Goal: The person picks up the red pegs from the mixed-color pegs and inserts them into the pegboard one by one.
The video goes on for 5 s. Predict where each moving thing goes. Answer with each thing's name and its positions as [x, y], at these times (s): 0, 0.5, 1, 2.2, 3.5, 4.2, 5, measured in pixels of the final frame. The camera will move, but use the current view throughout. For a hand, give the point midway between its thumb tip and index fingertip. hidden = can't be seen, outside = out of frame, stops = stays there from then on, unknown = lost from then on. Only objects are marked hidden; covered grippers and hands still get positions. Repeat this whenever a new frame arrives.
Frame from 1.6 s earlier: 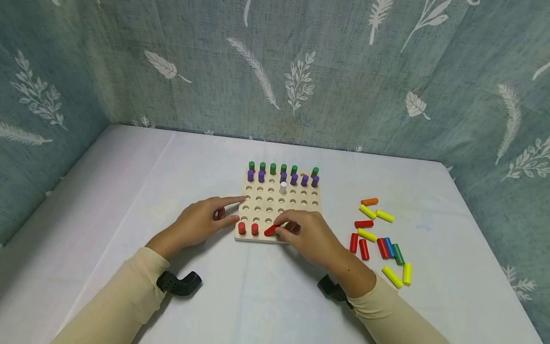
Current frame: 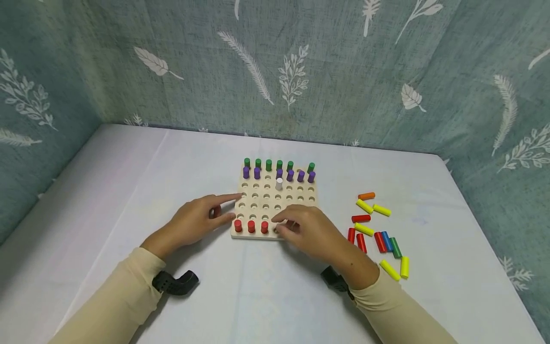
right hand: [267, 226] [273, 222] [279, 217] [322, 210] [353, 217] [352, 217] [348, 214]

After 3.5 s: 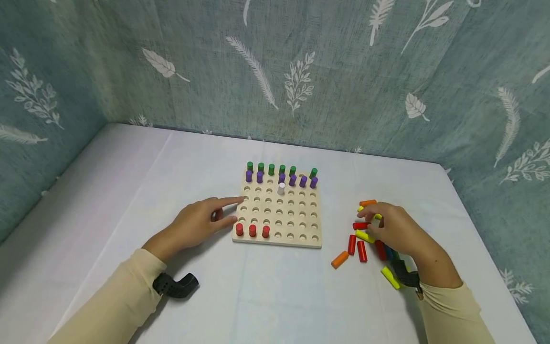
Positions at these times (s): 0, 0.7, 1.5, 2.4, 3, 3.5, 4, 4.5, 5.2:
red peg: [361, 226] [362, 227] [359, 222] [355, 215] [344, 218] [332, 223] [320, 232] [316, 231] [306, 226]
right hand: [355, 223] [354, 223] [350, 220] [346, 217] [337, 220] [325, 227] [314, 233] [311, 233] [300, 227]

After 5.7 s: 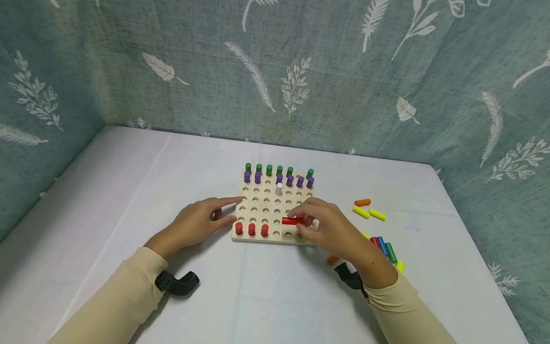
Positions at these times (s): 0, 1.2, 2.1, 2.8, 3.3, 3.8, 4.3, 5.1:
red peg: [291, 221] [282, 233] [282, 233] [281, 231] stops
right hand: [286, 223] [277, 237] [277, 232] [276, 229] [276, 228] [276, 230] [275, 230] [316, 218]

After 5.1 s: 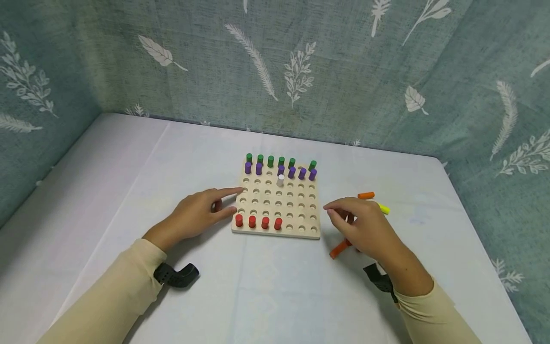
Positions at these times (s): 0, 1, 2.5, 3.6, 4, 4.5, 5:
red peg: [351, 233] [351, 233] [348, 237] [349, 237] [351, 233] [347, 227] [338, 223]
right hand: [318, 212] [342, 219] [334, 227] [338, 227] [337, 225] [336, 219] [329, 217]

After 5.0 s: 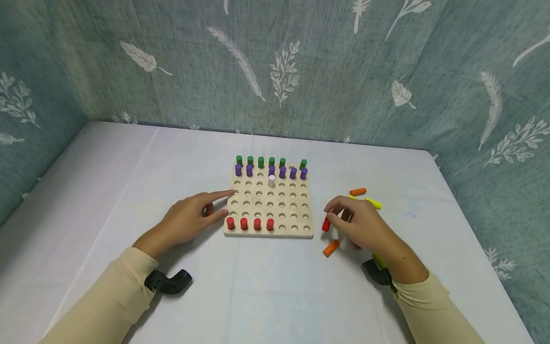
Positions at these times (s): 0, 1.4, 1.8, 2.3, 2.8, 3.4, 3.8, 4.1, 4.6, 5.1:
red peg: [327, 222] [300, 226] [292, 223] [285, 220] [285, 223] stops
right hand: [320, 215] [295, 227] [288, 226] [280, 222] [280, 224] stops

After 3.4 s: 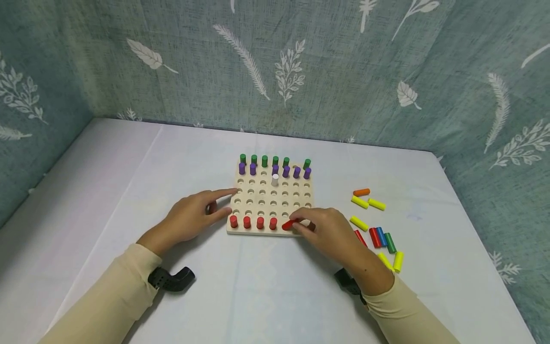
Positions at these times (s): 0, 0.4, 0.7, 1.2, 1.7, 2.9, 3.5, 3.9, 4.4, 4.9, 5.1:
right hand: [284, 225] [283, 225] [282, 223] [281, 224] [280, 226] [306, 211] [325, 212] [334, 219] [343, 224] [342, 230] [342, 230]

